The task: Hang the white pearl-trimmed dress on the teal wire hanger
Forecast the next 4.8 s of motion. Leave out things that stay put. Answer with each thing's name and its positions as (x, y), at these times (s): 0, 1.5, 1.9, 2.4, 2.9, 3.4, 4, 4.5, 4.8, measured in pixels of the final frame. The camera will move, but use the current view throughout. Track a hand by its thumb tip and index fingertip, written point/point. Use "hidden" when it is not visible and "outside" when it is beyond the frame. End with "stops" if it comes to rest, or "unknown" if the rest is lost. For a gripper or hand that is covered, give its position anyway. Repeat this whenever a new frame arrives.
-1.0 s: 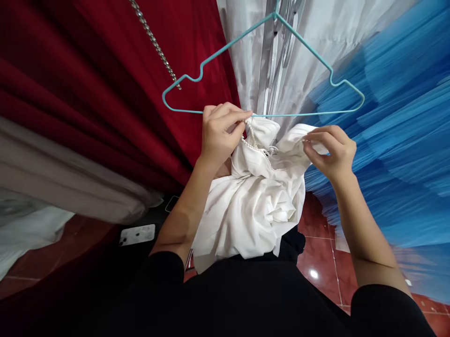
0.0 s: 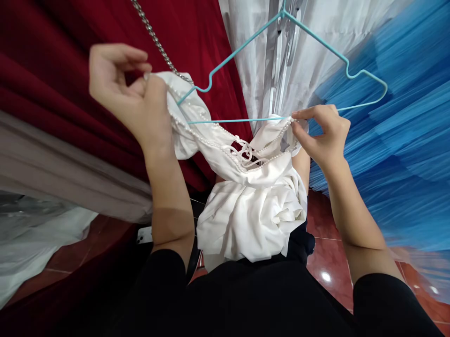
white pearl-trimmed dress: (253, 187) (262, 180) (262, 180) (263, 181) (261, 185) (261, 183) (258, 183) (266, 187) (262, 186)
teal wire hanger: (281, 77) (281, 80) (273, 79) (270, 78) (275, 79) (278, 78) (276, 77) (276, 77) (271, 76)
left hand: (153, 62)/(146, 63) (256, 125)/(274, 126) (252, 123)/(270, 124) (249, 125)/(268, 125) (254, 124)/(271, 125) (225, 109)/(219, 91) (188, 105)/(187, 110) (248, 121)/(260, 115) (245, 123)/(253, 119)
right hand: (294, 121)/(291, 121) (402, 90)/(414, 78) (397, 86)/(406, 78) (361, 63)/(368, 54) (267, 136)/(268, 119) (275, 129)/(270, 120) (272, 118)/(270, 117) (277, 122)/(274, 118) (321, 99)/(335, 77)

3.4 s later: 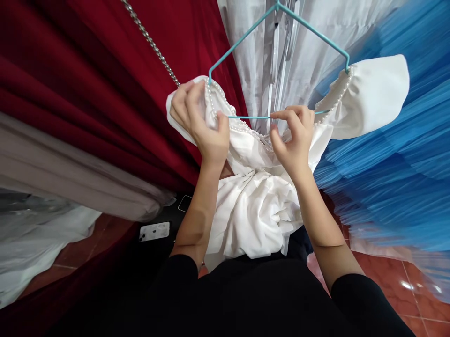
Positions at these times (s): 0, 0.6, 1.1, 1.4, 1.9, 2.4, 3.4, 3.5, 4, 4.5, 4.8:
white pearl-trimmed dress: (260, 183) (258, 182) (265, 187) (261, 186) (260, 184) (265, 188) (251, 186) (252, 186) (258, 185) stops
teal wire hanger: (277, 75) (275, 73) (274, 74) (269, 73) (258, 71) (278, 72) (281, 74) (283, 75) (277, 72) (270, 76) (270, 74)
left hand: (223, 107)/(216, 89) (186, 104)/(185, 109) (247, 120)/(259, 113) (244, 122)/(252, 118) (239, 119)/(243, 117) (250, 121)/(257, 119) (188, 59)/(174, 52) (204, 68)/(198, 28) (260, 121)/(275, 125) (257, 123)/(272, 124) (256, 122)/(270, 125)
right hand: (275, 127)/(269, 118) (271, 115)/(269, 115) (276, 120)/(272, 116) (321, 95)/(336, 72) (368, 85)/(362, 81) (293, 119)/(288, 117) (291, 116)/(290, 118) (292, 116)/(290, 118) (311, 130)/(308, 124) (397, 59)/(403, 51) (338, 67)/(327, 68)

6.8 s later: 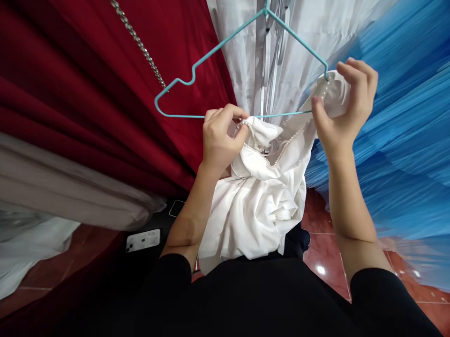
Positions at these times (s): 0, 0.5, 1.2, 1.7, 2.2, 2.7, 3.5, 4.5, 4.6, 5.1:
white pearl-trimmed dress: (257, 187) (255, 188) (258, 189) (250, 190) (248, 189) (254, 189) hidden (258, 186) stops
teal wire hanger: (260, 77) (254, 77) (270, 77) (275, 79) (273, 77) (274, 77) (262, 80) (265, 80) (265, 79) (271, 80)
left hand: (242, 126)/(245, 123) (233, 126)/(240, 123) (240, 126)/(247, 125) (176, 121)/(170, 126) (171, 62)/(163, 58) (263, 122)/(279, 124) (250, 124)/(267, 126) (252, 123)/(269, 125) (254, 123)/(269, 126) (228, 110)/(234, 97)
right hand: (315, 99)/(330, 74) (359, 89)/(360, 93) (283, 124)/(278, 118) (292, 124)/(286, 114) (292, 126)/(284, 120) (289, 128)/(281, 123) unknown

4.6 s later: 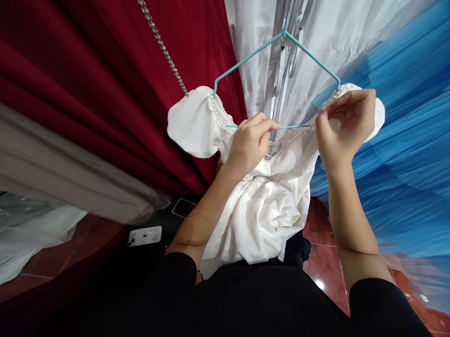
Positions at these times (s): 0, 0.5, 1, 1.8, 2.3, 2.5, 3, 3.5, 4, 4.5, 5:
teal wire hanger: (278, 90) (284, 90) (284, 90) (276, 91) (269, 89) (272, 89) (281, 89) (287, 89) (289, 90) (285, 90) (281, 90)
left hand: (264, 129)/(279, 133) (242, 116)/(249, 104) (175, 85)/(177, 84) (255, 129)/(264, 127) (249, 128)/(259, 129) (249, 129)/(260, 129) (255, 131)/(267, 126) (189, 123)/(179, 126) (237, 82)/(216, 59) (267, 130)/(281, 132) (264, 132)/(278, 135)
right hand: (325, 107)/(332, 102) (278, 136)/(273, 122) (283, 137)/(271, 128) (301, 130)/(303, 111) (360, 96)/(360, 96) (341, 126)/(343, 127) (296, 130)/(290, 127) (303, 130)/(292, 126) (300, 135)/(292, 129) (349, 132)/(356, 114) (365, 84)/(388, 58)

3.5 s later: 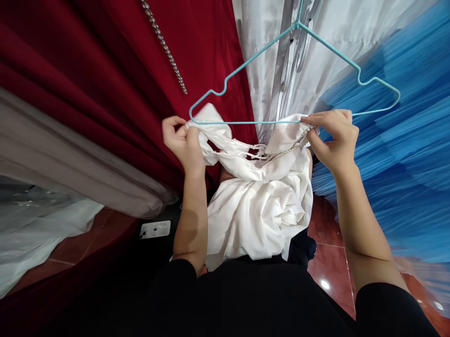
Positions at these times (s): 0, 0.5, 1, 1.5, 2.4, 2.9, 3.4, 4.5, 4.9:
white pearl-trimmed dress: (262, 191) (261, 189) (265, 188) (269, 184) (265, 184) (262, 183) (266, 189) (267, 189) (271, 191)
left hand: (195, 121)/(186, 124) (243, 76)/(222, 54) (273, 127)/(287, 128) (270, 129)/(285, 132) (224, 99)/(212, 74) (192, 72)/(200, 79) (236, 136)/(246, 133) (252, 127)/(261, 125) (258, 127)/(268, 125)
right hand: (310, 127)/(299, 122) (308, 131)/(299, 126) (360, 128)/(368, 108) (379, 75)/(406, 46) (279, 133)/(271, 123) (287, 134)/(277, 125) (288, 133)/(276, 123) (356, 125)/(354, 122) (305, 129)/(297, 127)

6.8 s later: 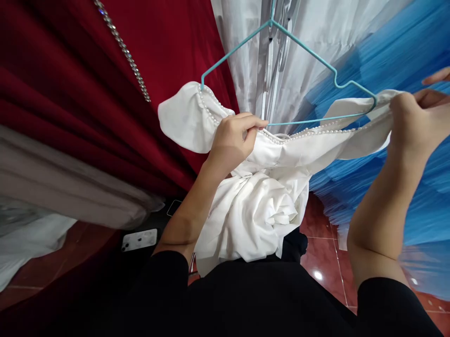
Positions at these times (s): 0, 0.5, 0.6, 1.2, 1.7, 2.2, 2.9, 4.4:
white pearl-trimmed dress: (257, 182) (255, 184) (255, 184) (254, 185) (251, 188) (258, 190) (256, 189) (248, 190)
left hand: (251, 128)/(269, 130) (249, 128)/(265, 129) (250, 128)/(265, 129) (192, 97)/(194, 80) (208, 133)/(215, 131) (243, 126)/(250, 124) (239, 126)/(250, 126) (211, 73)/(214, 74)

